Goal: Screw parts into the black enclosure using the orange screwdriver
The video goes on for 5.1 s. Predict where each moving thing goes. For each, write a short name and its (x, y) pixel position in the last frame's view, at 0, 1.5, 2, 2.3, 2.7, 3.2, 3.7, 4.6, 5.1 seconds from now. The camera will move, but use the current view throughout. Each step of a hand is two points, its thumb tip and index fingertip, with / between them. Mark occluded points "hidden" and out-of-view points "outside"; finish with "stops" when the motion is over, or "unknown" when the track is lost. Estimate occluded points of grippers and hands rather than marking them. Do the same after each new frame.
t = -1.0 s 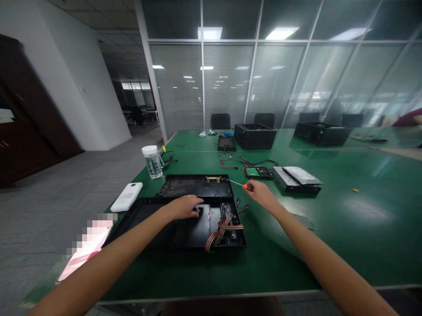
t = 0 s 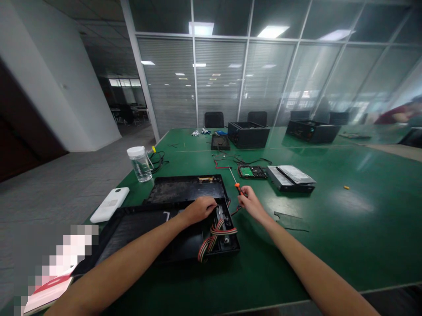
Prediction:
black enclosure panel with ribbon cable: (166, 234) (166, 234) (166, 234) (166, 234) (166, 234) (166, 234) (166, 234) (166, 244) (177, 238)
orange-handled screwdriver: (238, 187) (232, 201) (219, 196) (223, 197) (220, 196) (223, 197) (259, 179) (246, 282) (252, 265)
left hand: (215, 208)/(216, 210) (213, 211)/(218, 210) (213, 211)/(217, 211) (214, 211)/(217, 210) (213, 211)/(216, 211) (215, 210)/(218, 210) (213, 207)/(218, 207) (193, 204)/(194, 194) (194, 204)/(196, 200)
right hand: (240, 197)/(241, 193) (238, 195)/(239, 198) (214, 183)/(222, 186) (220, 184)/(229, 187) (216, 187)/(222, 184) (222, 188)/(229, 192) (253, 192)/(254, 189) (239, 276)/(237, 259) (247, 260)/(245, 253)

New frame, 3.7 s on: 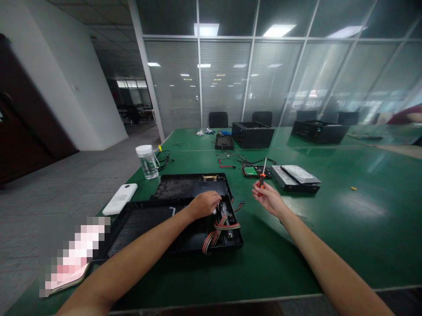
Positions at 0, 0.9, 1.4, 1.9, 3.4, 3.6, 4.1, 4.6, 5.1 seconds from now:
black enclosure panel with ribbon cable: (174, 226) (172, 236) (183, 230) (173, 191) (179, 189) stops
black enclosure panel with small brown circuit board: (193, 187) (192, 190) (192, 183) (181, 236) (176, 228) stops
orange-handled screwdriver: (262, 176) (249, 271) (255, 256) hidden (256, 194) (256, 195) (257, 195) (260, 192) (251, 186)
left hand: (218, 202)/(222, 202) (198, 198)/(200, 190) (200, 198)/(202, 195) (192, 279)/(193, 281) (224, 227)/(226, 229) (223, 222)/(223, 226) (224, 224)/(223, 227) (223, 210)/(222, 213) (223, 211)/(223, 213)
right hand: (257, 188)/(257, 185) (243, 266)/(241, 250) (250, 251)/(249, 245) (225, 206)/(224, 205) (253, 194)/(250, 195) (253, 195)/(250, 196) (252, 196)/(251, 199) (253, 192)/(253, 198) (251, 192)/(253, 187)

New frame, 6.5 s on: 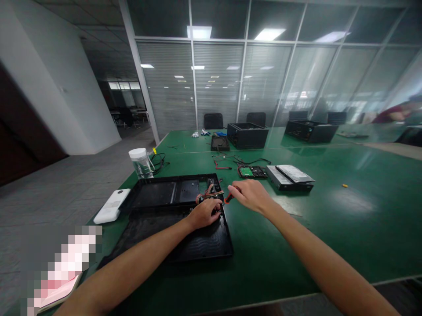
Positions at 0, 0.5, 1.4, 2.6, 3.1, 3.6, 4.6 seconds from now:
black enclosure panel with ribbon cable: (174, 192) (174, 192) (174, 192) (173, 192) (170, 188) (174, 234) (169, 231)
black enclosure panel with small brown circuit board: (171, 233) (171, 233) (171, 233) (177, 242) (176, 224) (184, 187) (182, 190)
orange-handled screwdriver: (228, 199) (223, 195) (225, 195) (235, 290) (218, 238) (225, 224) (237, 200)
left hand: (218, 214)/(222, 206) (219, 215)/(222, 202) (220, 214)/(222, 202) (188, 207)/(184, 206) (189, 210)/(190, 207) (184, 270)/(187, 272) (197, 217)/(199, 220)
right hand: (229, 189)/(234, 194) (219, 181)/(227, 183) (223, 185)/(230, 190) (247, 281)/(232, 271) (227, 237)/(224, 235) (241, 199)/(241, 192) (237, 203)/(235, 203)

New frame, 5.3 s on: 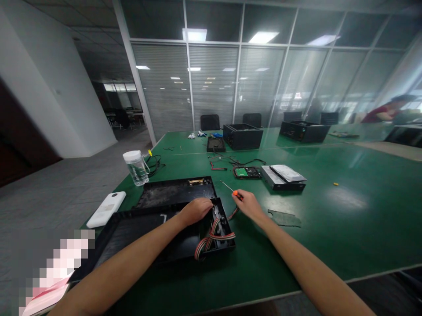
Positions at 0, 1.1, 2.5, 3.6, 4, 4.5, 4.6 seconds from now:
orange-handled screwdriver: (235, 193) (229, 202) (215, 196) (214, 194) (213, 194) (215, 197) (222, 196)
right hand: (234, 197)/(235, 201) (239, 192)/(239, 197) (217, 191)/(217, 189) (212, 184)/(219, 183) (212, 184)/(217, 183) (215, 186)/(222, 190) (225, 188)/(231, 194)

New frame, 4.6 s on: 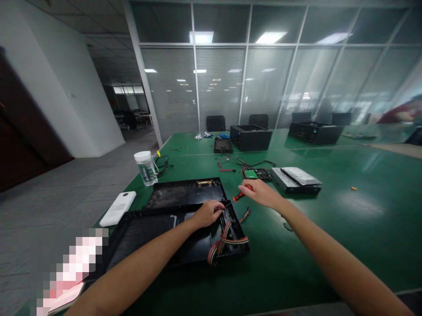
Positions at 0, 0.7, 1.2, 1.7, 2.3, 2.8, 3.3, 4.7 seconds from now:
black enclosure panel with ribbon cable: (177, 235) (177, 235) (174, 238) (195, 255) (178, 194) (178, 198) stops
black enclosure panel with small brown circuit board: (186, 193) (186, 193) (187, 195) (185, 193) (178, 234) (179, 244) stops
orange-handled screwdriver: (236, 198) (270, 198) (252, 292) (272, 295) (258, 235) (251, 207) (251, 205) (247, 202)
left hand: (220, 212)/(224, 212) (205, 217)/(207, 217) (203, 202)/(195, 204) (197, 207)/(199, 204) (194, 276)/(195, 272) (197, 281)/(198, 267) (221, 220)/(222, 222) (224, 218)/(226, 214)
right hand: (240, 190)/(245, 197) (259, 195)/(260, 206) (245, 273)/(242, 260) (276, 282)/(270, 278) (233, 214)/(224, 210) (247, 204)/(242, 201) (245, 203)/(242, 205) (256, 189)/(255, 196)

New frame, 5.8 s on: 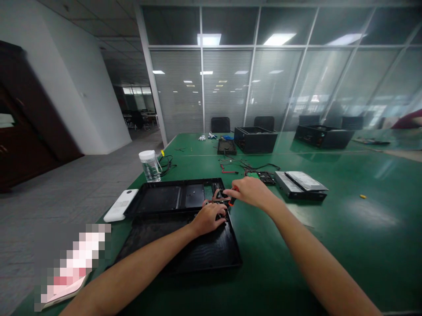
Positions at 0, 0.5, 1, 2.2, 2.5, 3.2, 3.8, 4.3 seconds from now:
black enclosure panel with ribbon cable: (181, 197) (181, 197) (181, 197) (181, 197) (181, 197) (179, 198) (175, 191) (177, 245)
black enclosure panel with small brown circuit board: (181, 241) (181, 241) (181, 241) (181, 241) (181, 241) (179, 243) (189, 237) hidden
orange-handled screwdriver: (231, 203) (232, 201) (231, 202) (232, 207) (254, 180) (245, 304) (245, 268) hidden
left hand: (225, 221)/(225, 216) (225, 221)/(227, 210) (226, 220)/(227, 216) (224, 220)/(227, 217) (225, 222)/(227, 223) (198, 206)/(196, 200) (192, 213)/(192, 209) (185, 287)/(186, 286)
right hand: (227, 193)/(236, 193) (231, 192)/(236, 193) (228, 193)/(235, 192) (231, 201)/(239, 202) (271, 178)/(262, 182) (244, 294)/(231, 272) (256, 271)/(247, 266) unknown

